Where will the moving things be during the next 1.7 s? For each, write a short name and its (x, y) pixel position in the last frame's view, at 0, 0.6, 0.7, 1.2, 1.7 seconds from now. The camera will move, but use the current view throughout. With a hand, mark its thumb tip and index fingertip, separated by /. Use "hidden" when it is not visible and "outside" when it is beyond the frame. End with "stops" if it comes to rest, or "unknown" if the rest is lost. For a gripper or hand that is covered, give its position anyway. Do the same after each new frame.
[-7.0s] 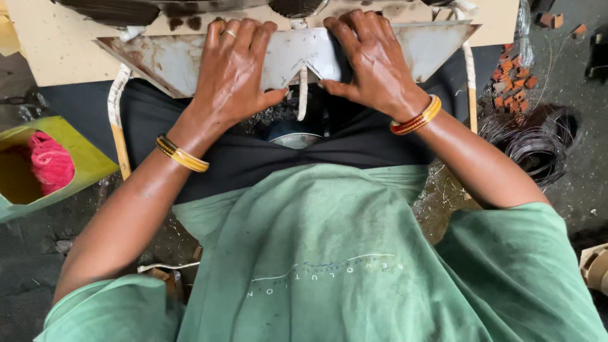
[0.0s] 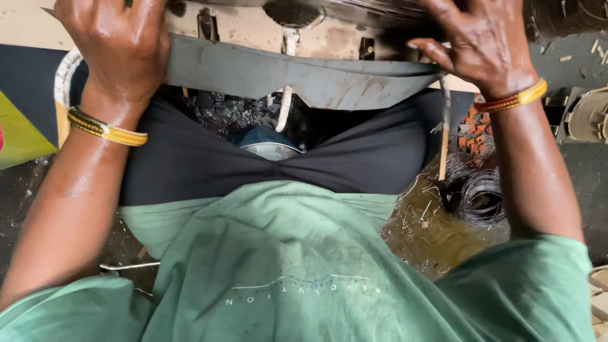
notched grey steel sheets: (290, 76) (278, 62) (275, 61) (270, 66) (274, 71)
left hand: (143, 16)/(165, 5) outside outside (196, 36)/(183, 6) (274, 101)/(267, 34)
right hand: (410, 42)/outside (384, 25)/(346, 19) (379, 26)/(342, 21) (374, 25)/outside (312, 110)/(321, 47)

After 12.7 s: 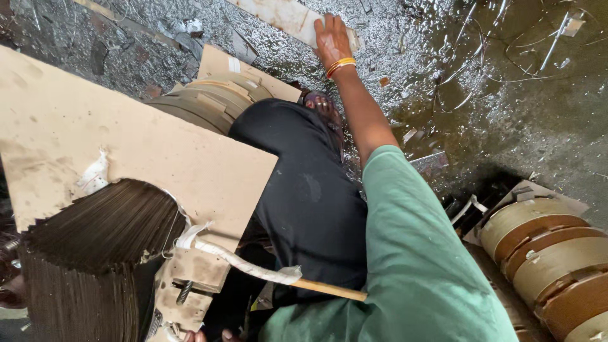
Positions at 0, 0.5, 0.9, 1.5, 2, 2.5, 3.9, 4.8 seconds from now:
rust-stained notched steel sheets: (280, 13) (268, 10) (253, 2) outside (313, 25) (183, 322) (199, 316) (183, 339)
right hand: (306, 44)/(307, 2) (304, 49)/(306, 9) (308, 50)/(309, 10) (287, 52)/outside (378, 172)/(454, 115) outside (244, 311)/(184, 302) (226, 333)/(165, 326)

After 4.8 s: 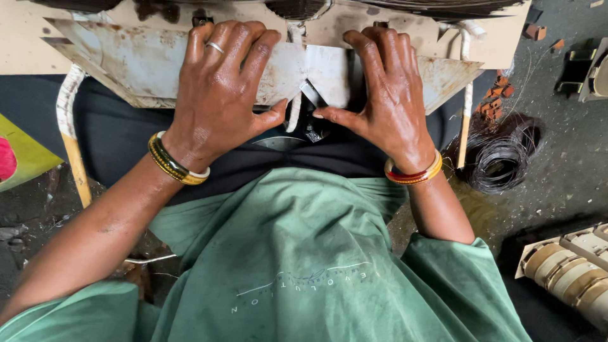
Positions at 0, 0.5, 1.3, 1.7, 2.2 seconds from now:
rust-stained notched steel sheets: (299, 66) (294, 71) (300, 81) (301, 69) (281, 60)
left hand: (280, 103)/(267, 43) (283, 109)/(269, 48) (278, 124)/(271, 54) (273, 82)/(286, 63) unknown
right hand: (317, 112)/(351, 40) (318, 108)/(338, 53) (312, 119)/(343, 61) (352, 89)/(368, 89) (350, 55)/(367, 52)

